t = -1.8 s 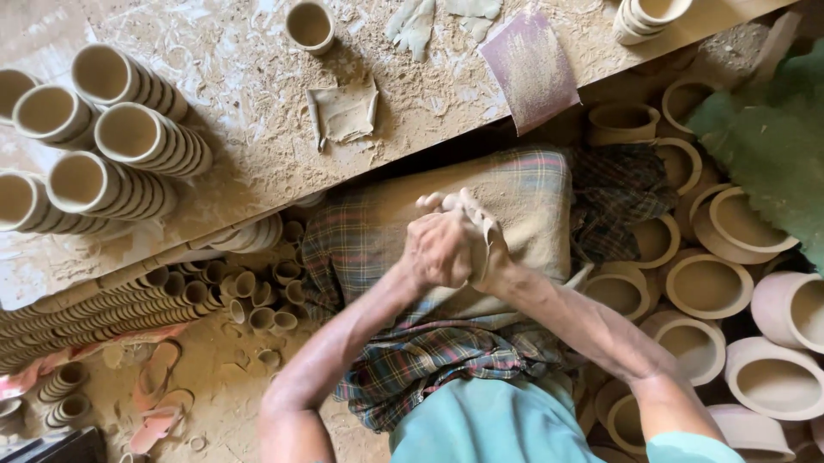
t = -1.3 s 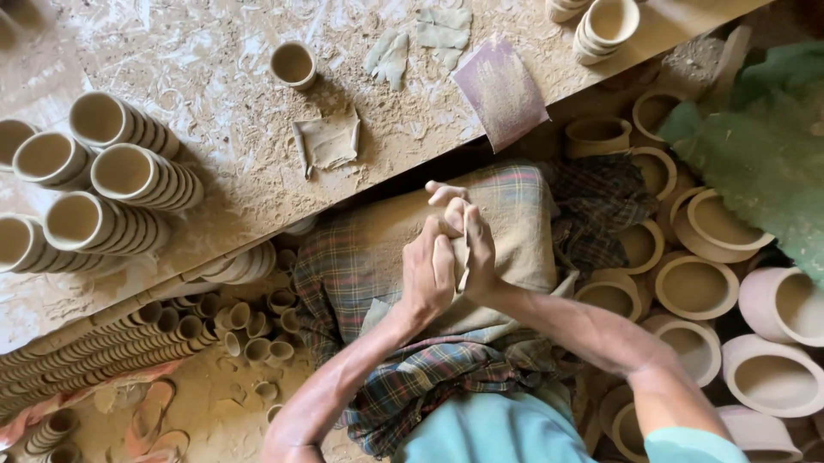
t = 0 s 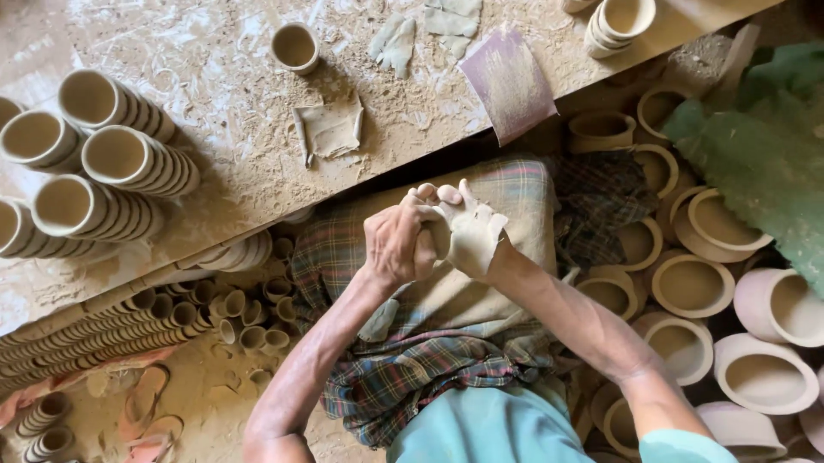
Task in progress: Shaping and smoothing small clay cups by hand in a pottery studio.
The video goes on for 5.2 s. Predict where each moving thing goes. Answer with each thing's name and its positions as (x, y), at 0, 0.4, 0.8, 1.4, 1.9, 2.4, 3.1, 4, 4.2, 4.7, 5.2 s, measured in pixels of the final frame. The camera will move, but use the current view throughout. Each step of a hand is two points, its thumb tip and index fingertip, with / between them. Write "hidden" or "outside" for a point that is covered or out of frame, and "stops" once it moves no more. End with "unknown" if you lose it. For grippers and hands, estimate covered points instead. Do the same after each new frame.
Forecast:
small ribbed clay cup: (435, 237) hidden hidden hidden hidden hidden hidden hidden hidden hidden (415, 232)
worn dusty sandpaper scrap: (474, 239) (474, 239) (477, 245) (481, 253) (484, 260) (485, 252) (498, 253) (506, 256) (484, 245) (482, 217) (496, 235)
left hand: (425, 224)/(431, 215) (466, 242)/(458, 220) (458, 231)/(464, 215) (474, 241)/(467, 205) (464, 241)/(473, 235) (476, 254)/(479, 238) (478, 241)/(474, 217) (484, 253)/(488, 238) (462, 244)/(466, 230) (453, 215)/(456, 218) (401, 203)/(421, 214)
right hand: (451, 193)/(433, 204) (468, 189)/(440, 208) (382, 219)/(355, 241) (362, 262)/(360, 288) (427, 218)/(411, 243) (484, 205)/(457, 217) (479, 196)/(457, 217) (499, 205)/(469, 225) (483, 195)/(457, 216) (483, 200)/(460, 197) (509, 174)/(497, 199)

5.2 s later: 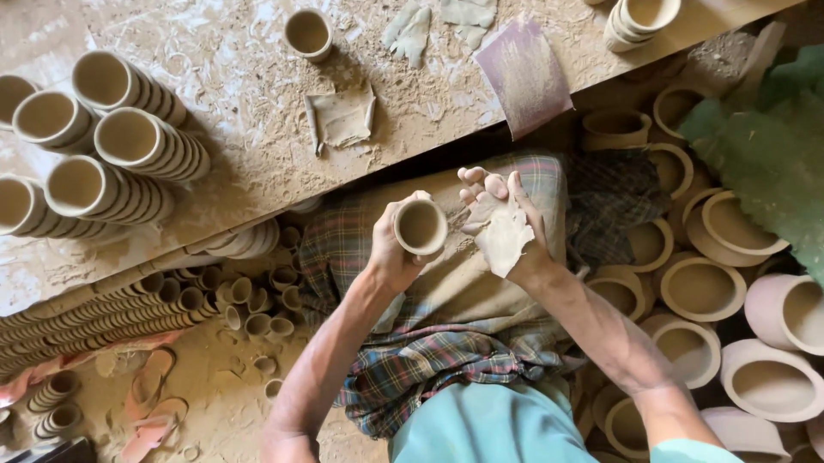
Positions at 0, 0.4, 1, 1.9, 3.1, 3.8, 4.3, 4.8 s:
small ribbed clay cup: (420, 226) (472, 246) (487, 245) (487, 254) (489, 244) (494, 255) (493, 250) (485, 247)
worn dusty sandpaper scrap: (501, 233) (506, 247) (509, 251) (504, 240) (504, 232) (512, 248) (514, 245) (500, 242)
left hand: (407, 196)/(426, 208) (462, 242)/(463, 225) (483, 262)/(471, 223) (473, 284)/(492, 244) (466, 280)/(505, 255) (468, 267)/(490, 230) (493, 263)/(485, 238) (448, 285)/(485, 275)
right hand: (518, 171)/(504, 197) (516, 189)/(500, 212) (531, 203)/(497, 214) (512, 235)/(490, 194) (511, 232)/(493, 197) (526, 250)/(505, 201) (519, 257)/(510, 205) (499, 227)/(471, 198)

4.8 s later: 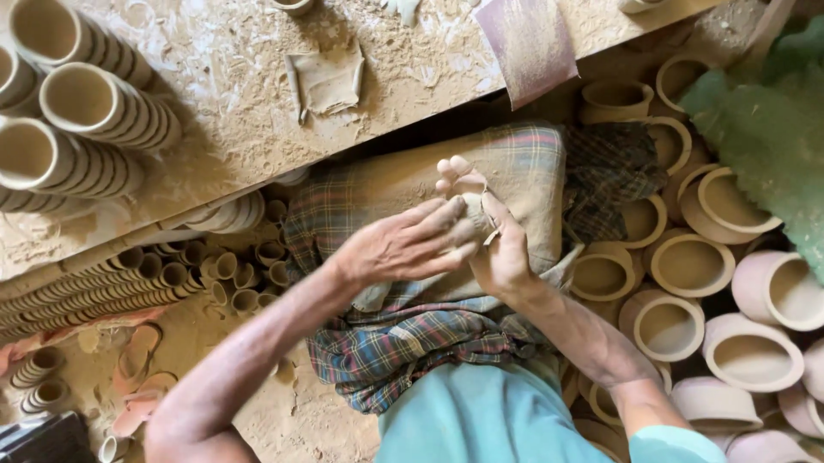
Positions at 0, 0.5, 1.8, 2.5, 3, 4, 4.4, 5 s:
small ribbed clay cup: (470, 219) (463, 223) (420, 196) (429, 200) (428, 197) (413, 189) stops
worn dusty sandpaper scrap: (485, 212) (481, 220) (475, 195) (473, 197) (444, 199) (432, 179) (439, 172) (478, 188)
left hand: (432, 260)/(471, 249) (439, 245)/(457, 221) (406, 211)/(426, 197) (421, 224)/(434, 213) (438, 225)/(440, 202) (413, 203)/(422, 200) (423, 225)/(433, 210) (407, 214)/(421, 201)
right hand: (484, 196)/(453, 165) (488, 208)/(461, 165) (495, 197)/(470, 186) (490, 207)/(464, 193) (453, 215)/(454, 172) (431, 189)/(409, 161) (448, 174)/(423, 157) (475, 198)/(470, 149)

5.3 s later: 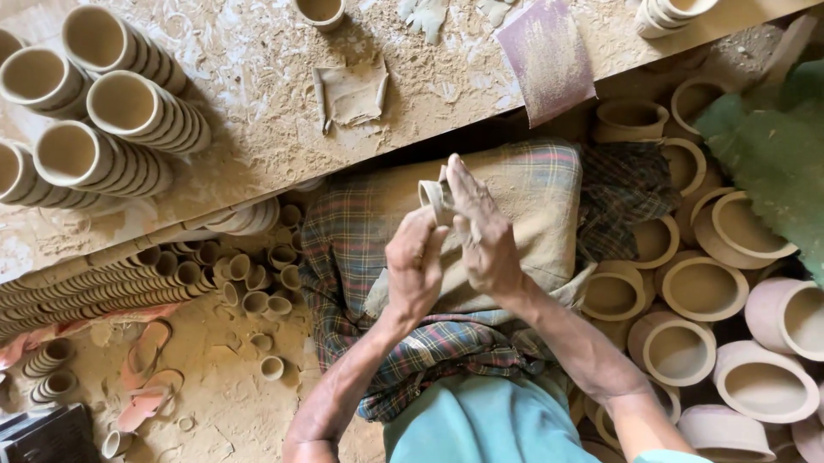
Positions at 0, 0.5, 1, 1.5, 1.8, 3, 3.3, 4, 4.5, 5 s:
small ribbed clay cup: (435, 202) (448, 203) (446, 202) (436, 192) (421, 179) (440, 194) (438, 196) (432, 193) (435, 187) (429, 185)
worn dusty sandpaper scrap: (456, 203) (467, 186) (470, 179) (460, 199) (436, 204) (462, 183) (463, 172) (463, 161) (448, 183) (449, 186)
left hand: (442, 224)/(450, 213) (443, 220)/(454, 219) (441, 221)/(448, 203) (440, 214)/(451, 210) (419, 200)/(430, 197) (446, 221)/(453, 209) (460, 215)/(456, 205) (427, 216)/(438, 207) (444, 212)/(452, 207) (434, 209)/(448, 207)
right hand: (464, 211)/(460, 169) (468, 197)/(456, 154) (478, 180)/(446, 154) (463, 214)/(459, 163) (449, 227)/(444, 177) (469, 199)/(460, 147) (481, 184)/(441, 170) (483, 166)/(444, 159) (458, 211)/(457, 155) (466, 201)/(457, 150)

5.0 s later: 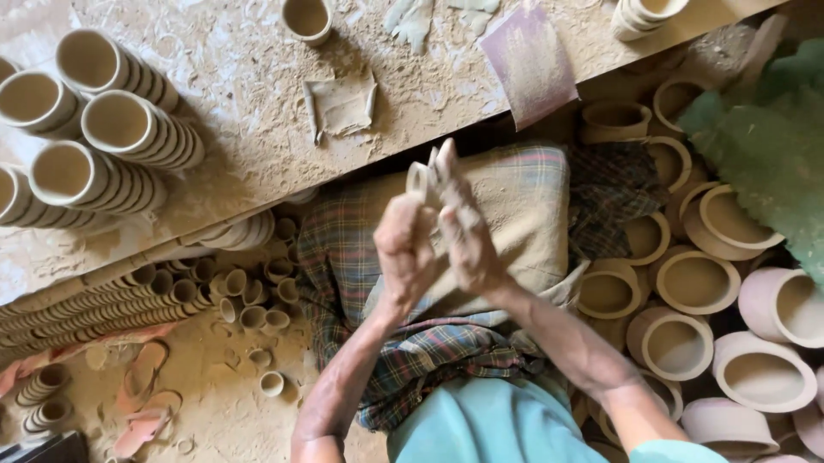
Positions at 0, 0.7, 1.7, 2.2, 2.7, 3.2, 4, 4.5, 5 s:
small ribbed clay cup: (421, 186) (431, 204) (436, 205) (434, 203) (426, 200) (455, 216) (433, 204) (423, 181) (442, 201)
worn dusty sandpaper scrap: (440, 186) (461, 168) (449, 170) (485, 180) (451, 178) (464, 176) (485, 203) (444, 199) (455, 170)
left hand: (427, 210)/(440, 208) (415, 213)/(431, 207) (439, 227)/(446, 217) (419, 215)/(435, 202) (435, 219)/(446, 215) (460, 234)/(467, 222) (418, 216)/(434, 201) (424, 200)/(426, 213) (447, 224)/(444, 223)
right hand: (458, 201)/(448, 151) (492, 178)/(458, 155) (461, 174)/(436, 142) (503, 193)/(475, 162) (470, 184)/(440, 152) (488, 174)/(448, 153) (490, 215)/(487, 160) (447, 219)/(439, 168) (463, 185)/(438, 143)

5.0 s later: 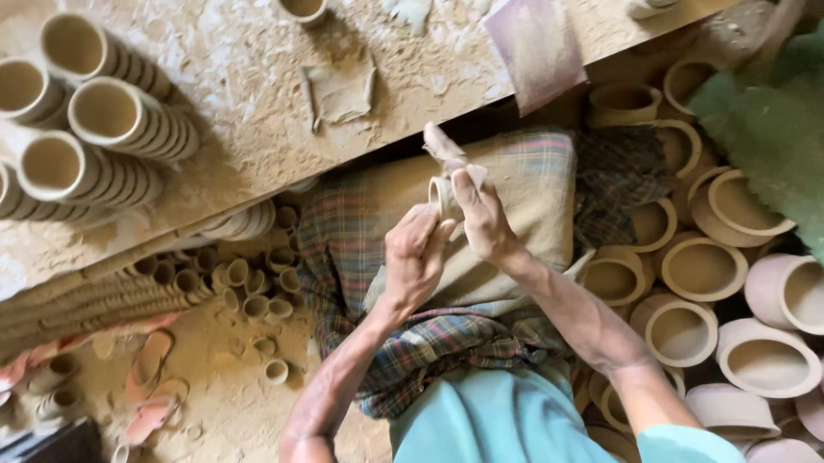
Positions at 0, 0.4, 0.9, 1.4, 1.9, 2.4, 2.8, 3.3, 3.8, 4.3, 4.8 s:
small ribbed clay cup: (443, 197) (434, 201) (430, 184) (436, 194) (436, 198) (426, 189) (426, 176) (422, 178) (434, 187) (441, 189) (433, 190)
worn dusty sandpaper scrap: (456, 165) (465, 176) (481, 178) (473, 186) (472, 193) (445, 204) (441, 206) (456, 192) (472, 175) (465, 165) (507, 176)
left hand: (448, 220)/(445, 218) (406, 198)/(429, 191) (425, 207)/(430, 194) (422, 209)/(435, 193) (432, 221)/(441, 202) (434, 212)/(442, 192) (424, 191)/(433, 174) (422, 195)/(428, 177) (419, 200)/(432, 184) (439, 217)/(448, 199) (423, 211)/(435, 197)
right hand: (464, 180)/(438, 138) (490, 166)/(444, 155) (510, 165)/(473, 145) (493, 188)/(455, 169) (489, 196)/(454, 165) (449, 218)/(449, 167) (438, 220)/(438, 179) (444, 207)/(439, 168) (478, 178)/(436, 164) (469, 167)/(440, 136) (513, 181)/(482, 141)

